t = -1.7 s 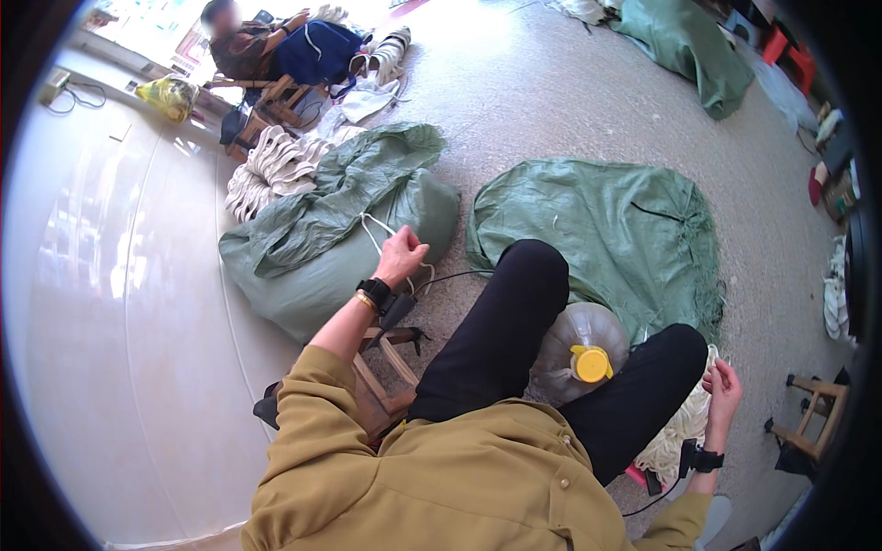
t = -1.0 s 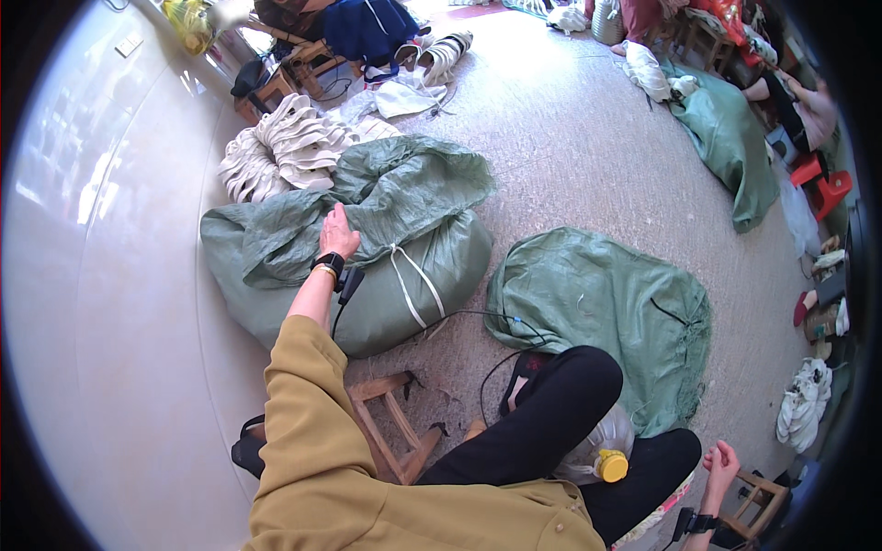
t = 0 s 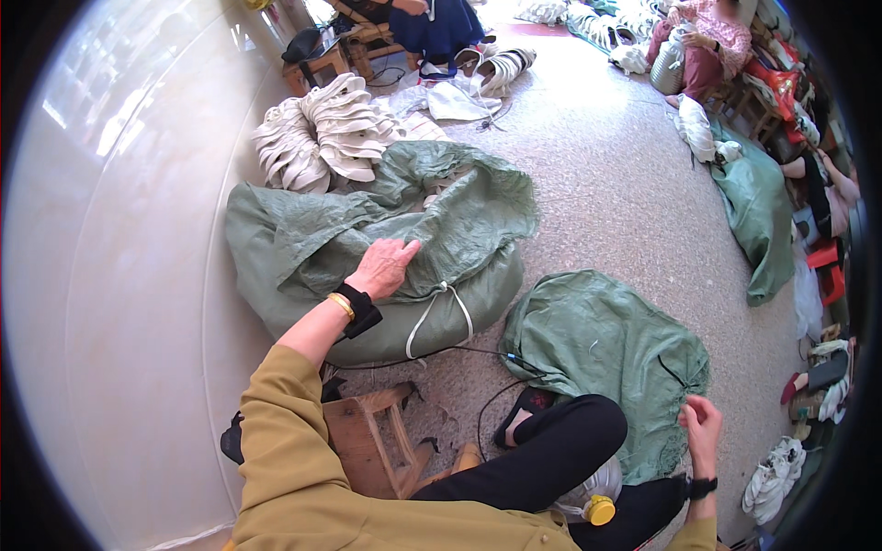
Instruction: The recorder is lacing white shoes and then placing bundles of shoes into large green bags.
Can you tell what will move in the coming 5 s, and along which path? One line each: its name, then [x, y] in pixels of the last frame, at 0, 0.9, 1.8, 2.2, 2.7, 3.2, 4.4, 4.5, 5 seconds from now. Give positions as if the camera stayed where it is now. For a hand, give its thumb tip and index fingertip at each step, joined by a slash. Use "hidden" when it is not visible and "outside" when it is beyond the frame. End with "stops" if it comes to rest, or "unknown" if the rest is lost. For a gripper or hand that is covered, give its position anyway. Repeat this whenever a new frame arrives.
large green woven sack: [375, 248] [347, 277] [327, 278] [344, 259] [353, 257] [350, 261] [449, 205] [459, 202] [470, 202]
left hand: [403, 256]/[414, 245] [441, 395]/[453, 382] [443, 353]/[433, 349] [462, 221]/[459, 248] [511, 220]/[499, 219] [541, 221]/[526, 225] [578, 219]/[579, 206] [574, 219]/[575, 205] [552, 212]/[553, 197]
right hand: [688, 406]/[687, 399] [586, 377]/[579, 343] [540, 324]/[526, 318] [542, 361]/[526, 348] [529, 325]/[552, 270] [576, 258]/[559, 276] [523, 413]/[543, 429] [529, 417]/[548, 433] [539, 434]/[558, 446]

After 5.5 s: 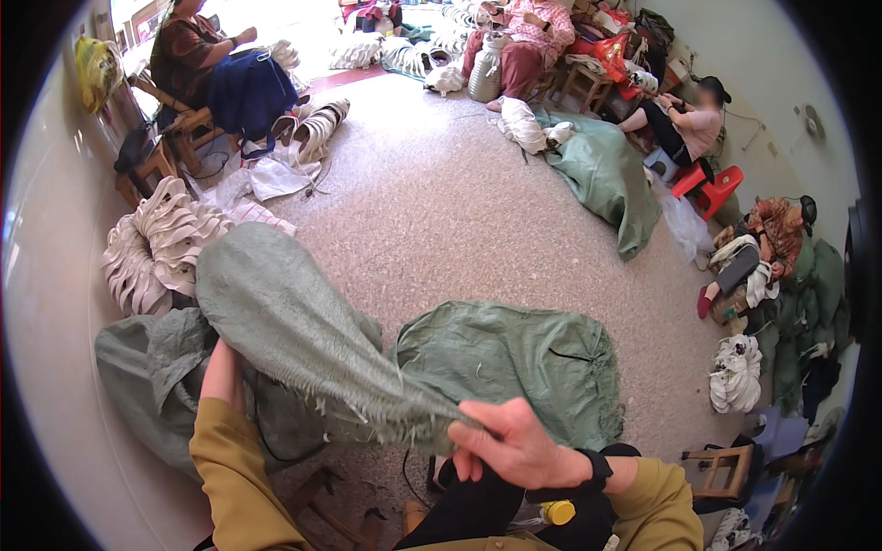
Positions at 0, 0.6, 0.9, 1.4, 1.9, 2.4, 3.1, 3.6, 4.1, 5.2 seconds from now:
large green woven sack: [262, 344] [253, 377] [257, 419] [253, 427] [259, 391] [248, 392] [231, 418] [237, 409] [244, 394] [361, 414]
bundle of white shoe uppers: hidden [300, 377] [338, 433] [322, 410] [305, 395] [283, 390] [314, 391] [321, 388] [305, 411] outside
left hand: [364, 266]/[361, 249] [330, 369]/[308, 356] [350, 438]/[329, 431] [275, 389]/[296, 410] [252, 379]/[241, 365] [217, 363]/[193, 347] [307, 394]/[295, 382] [262, 354]/[273, 346] [262, 379]/[265, 385] [296, 529]/[282, 542]
right hand: [452, 425]/[469, 447] [506, 287]/[485, 315] [485, 322]/[468, 350] [500, 341]/[490, 372] [475, 371]/[466, 393] [441, 383]/[442, 402] [503, 322]/[482, 339] [501, 325]/[483, 343] [483, 338]/[466, 352] [500, 431]/[485, 419]

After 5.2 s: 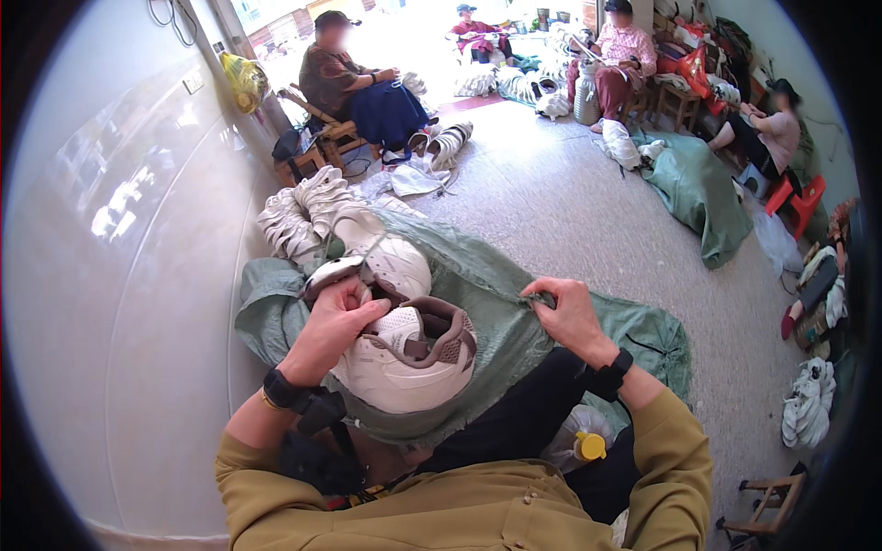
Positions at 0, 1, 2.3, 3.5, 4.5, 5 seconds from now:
large green woven sack: [448, 282] [366, 376] [325, 292] stops
bundle of white shoe uppers: [397, 324] [410, 321] [435, 329] [442, 334] [443, 335] [436, 326]
left hand: [385, 300]/[371, 308] [383, 270]/[382, 276] [451, 324]/[454, 334] [408, 295]/[411, 286] [446, 247]/[435, 253] [428, 215]/[421, 221]
right hand: [533, 303]/[524, 293] [473, 428]/[469, 405] [463, 336]/[452, 340] [434, 343]/[434, 352] [419, 366]/[431, 368] [441, 349]/[456, 352]

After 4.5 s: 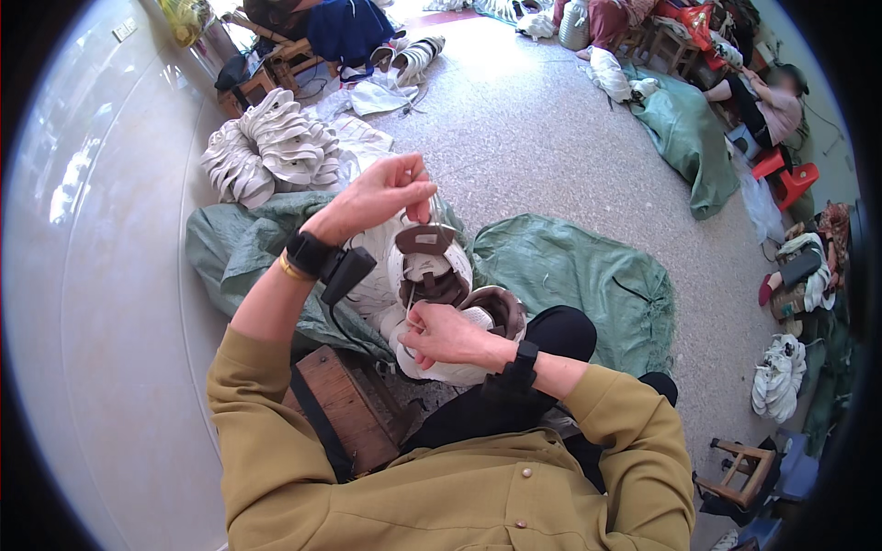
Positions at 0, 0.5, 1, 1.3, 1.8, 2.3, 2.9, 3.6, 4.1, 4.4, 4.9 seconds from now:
large green woven sack: [276, 269] [276, 269] [276, 269] [298, 284] [354, 272] [356, 263] stops
bundle of white shoe uppers: [430, 296] [421, 287] [415, 285] [475, 235] [618, 214] [621, 240] [602, 246] [615, 269] [580, 213] [574, 230] [543, 275]
left hand: [436, 189]/[421, 196] [406, 143]/[396, 150] [375, 141]/[369, 147] [341, 172]/[334, 179] [297, 213]/[294, 219] [433, 191]/[423, 194] [541, 227]/[547, 227] [575, 267]/[576, 273] [587, 202]/[583, 198] [559, 271]/[570, 265] [525, 313]/[532, 303]
right hand: [402, 336]/[416, 334] [428, 313]/[445, 315] [463, 308]/[479, 315] [550, 236]/[558, 246] [695, 219]/[702, 227] [698, 247]/[706, 257] [677, 254]/[685, 262] [678, 278]/[686, 284] [635, 240]/[633, 245] [635, 257]/[627, 252] [620, 310]/[613, 311]

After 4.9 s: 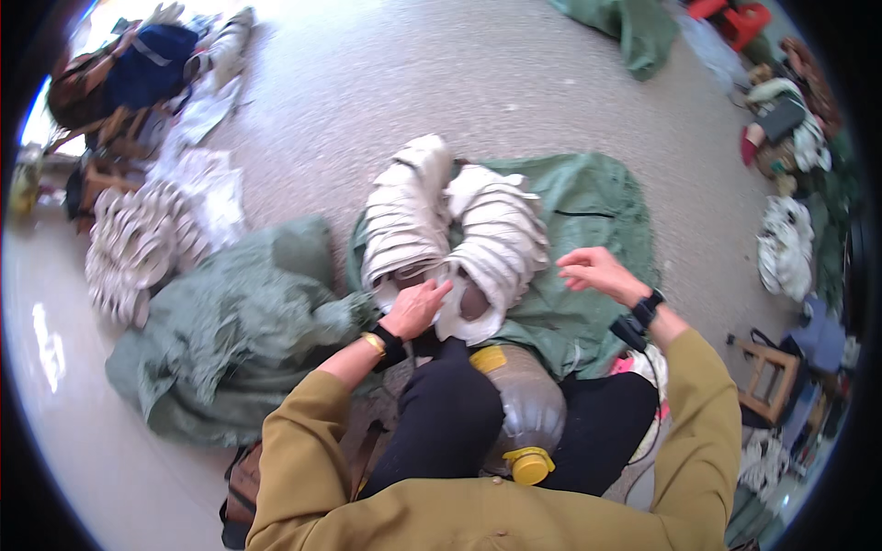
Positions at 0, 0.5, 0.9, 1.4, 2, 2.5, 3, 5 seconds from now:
large green woven sack: [234, 331] [234, 331] [239, 333] [235, 306] [230, 309] [232, 174] stops
bundle of white shoe uppers: [452, 241] [462, 225] stops
left hand: [441, 304]/[446, 289] [370, 373]/[365, 356] [299, 292]/[271, 257] [185, 204]/[182, 194] [216, 254]/[206, 231] [166, 242]/[166, 247] [306, 319]/[296, 321] [423, 384]/[407, 380]
right hand: [567, 268]/[560, 266] [621, 271]/[615, 265] [660, 295]/[655, 287] [665, 291]/[661, 284] [652, 303]/[650, 292] [655, 312]/[653, 300] [651, 367]/[647, 352] [698, 455]/[677, 441]

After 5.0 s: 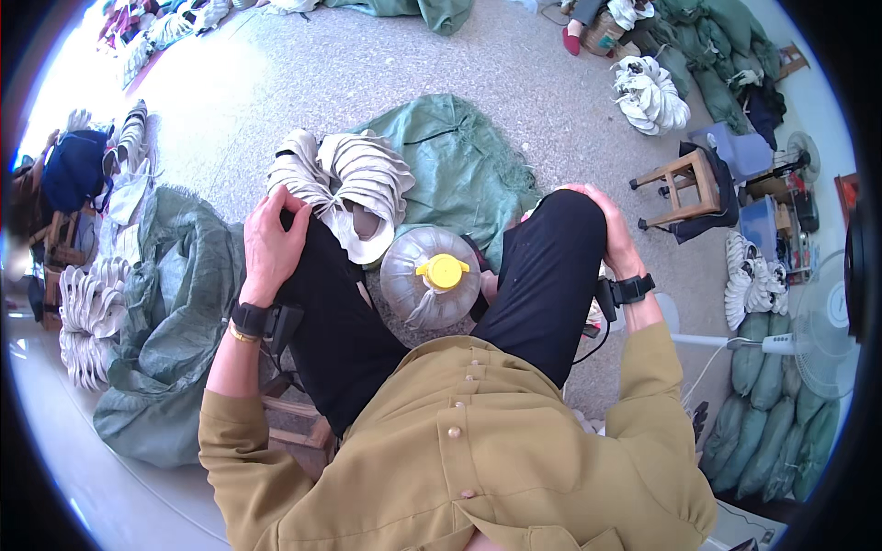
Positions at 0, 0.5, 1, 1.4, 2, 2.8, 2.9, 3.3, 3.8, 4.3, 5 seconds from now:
white shoelace: hidden hidden hidden hidden hidden hidden hidden [468, 299] [479, 300] [492, 309] [569, 256]
left hand: [306, 207]/[294, 208] [301, 197]/[291, 201] [271, 205]/[263, 213] [266, 204]/[257, 216] [265, 201]/[257, 211] [262, 206]/[254, 216] [261, 207]/[254, 218] [263, 203]/[255, 213] [260, 209]/[254, 218] [254, 214]/[246, 225] [267, 209]/[258, 219]
right hand: [592, 187]/[564, 191] [575, 182]/[546, 180] [530, 265]/[525, 263] [500, 291]/[497, 280] [479, 316]/[478, 316] [446, 276]/[441, 288] [451, 273]/[445, 285] [467, 307]/[465, 313] [464, 317]/[464, 321] [494, 330]/[498, 332] [576, 268]/[569, 272]

